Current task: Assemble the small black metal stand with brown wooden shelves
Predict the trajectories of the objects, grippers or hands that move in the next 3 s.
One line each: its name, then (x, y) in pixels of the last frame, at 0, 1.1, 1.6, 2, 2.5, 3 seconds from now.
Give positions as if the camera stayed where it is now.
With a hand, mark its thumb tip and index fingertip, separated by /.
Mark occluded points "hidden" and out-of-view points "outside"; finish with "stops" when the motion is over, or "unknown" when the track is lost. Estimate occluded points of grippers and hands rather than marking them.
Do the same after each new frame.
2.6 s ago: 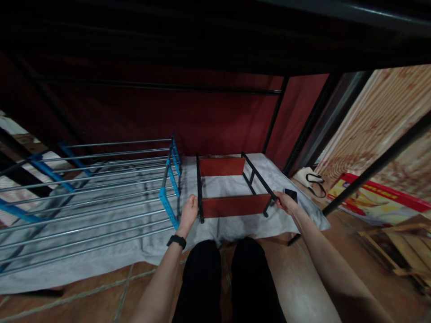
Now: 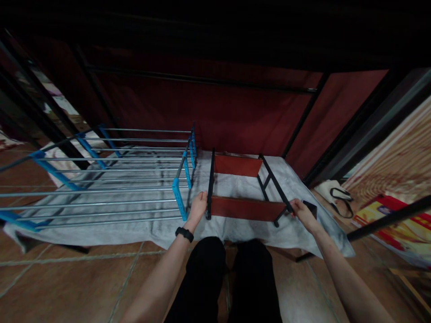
right hand: (289, 203)/(291, 208) (291, 206)/(292, 207) (291, 205)/(291, 208) (290, 203)/(290, 208) (301, 205)/(298, 204) (289, 198)/(285, 198)

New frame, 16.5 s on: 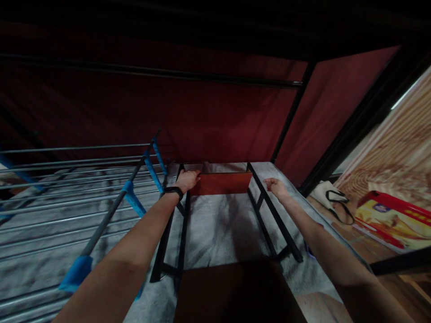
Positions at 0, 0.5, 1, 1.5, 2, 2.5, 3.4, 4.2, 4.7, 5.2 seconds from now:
brown wooden shelf board: (236, 294) (236, 294) (236, 294) (235, 303) (235, 293) (234, 275) (240, 305) stops
left hand: (199, 178)/(200, 174) (199, 180)/(201, 170) (199, 180)/(201, 172) (198, 182)/(199, 175) (197, 182)/(197, 180) (197, 182)/(196, 181) (198, 177)/(198, 175) (203, 176)/(205, 164) (199, 280)/(199, 257) outside

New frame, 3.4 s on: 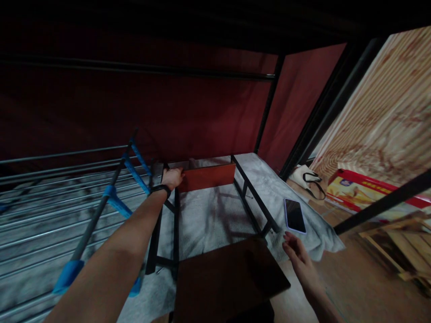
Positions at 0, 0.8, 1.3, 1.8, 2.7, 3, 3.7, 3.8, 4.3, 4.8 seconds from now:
brown wooden shelf board: (229, 278) (229, 278) (229, 278) (232, 281) (227, 261) (226, 255) (227, 244) (226, 242) (226, 239) (226, 239)
left hand: (184, 175)/(183, 173) (188, 173)/(188, 161) (191, 264)/(189, 245) outside/(174, 312) (179, 296)/(177, 279) (176, 288)/(172, 267) (183, 269)/(181, 256) (182, 268)/(179, 253) (180, 264)/(179, 248) (178, 260)/(178, 246)
right hand: (284, 244)/(284, 235) (276, 237)/(276, 218) (288, 265)/(287, 248) (288, 285)/(286, 267) (280, 258)/(279, 242) (278, 248)/(278, 233) (273, 239)/(269, 239) (269, 236)/(266, 240) stops

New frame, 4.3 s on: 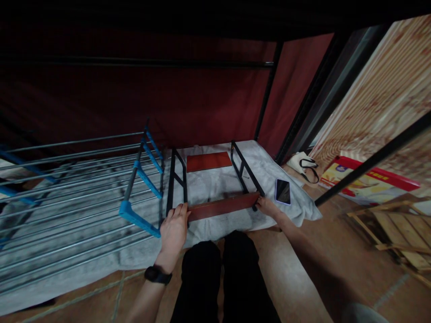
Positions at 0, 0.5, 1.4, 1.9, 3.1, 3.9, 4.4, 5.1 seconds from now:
left hand: (188, 213)/(188, 205) (188, 211)/(187, 204) (187, 211)/(184, 203) (188, 212)/(183, 203) (179, 228)/(181, 223) (182, 227)/(184, 224) stops
right hand: (257, 205)/(255, 206) (258, 206)/(255, 207) (258, 204)/(256, 201) (258, 205)/(256, 202) (252, 199)/(251, 194) stops

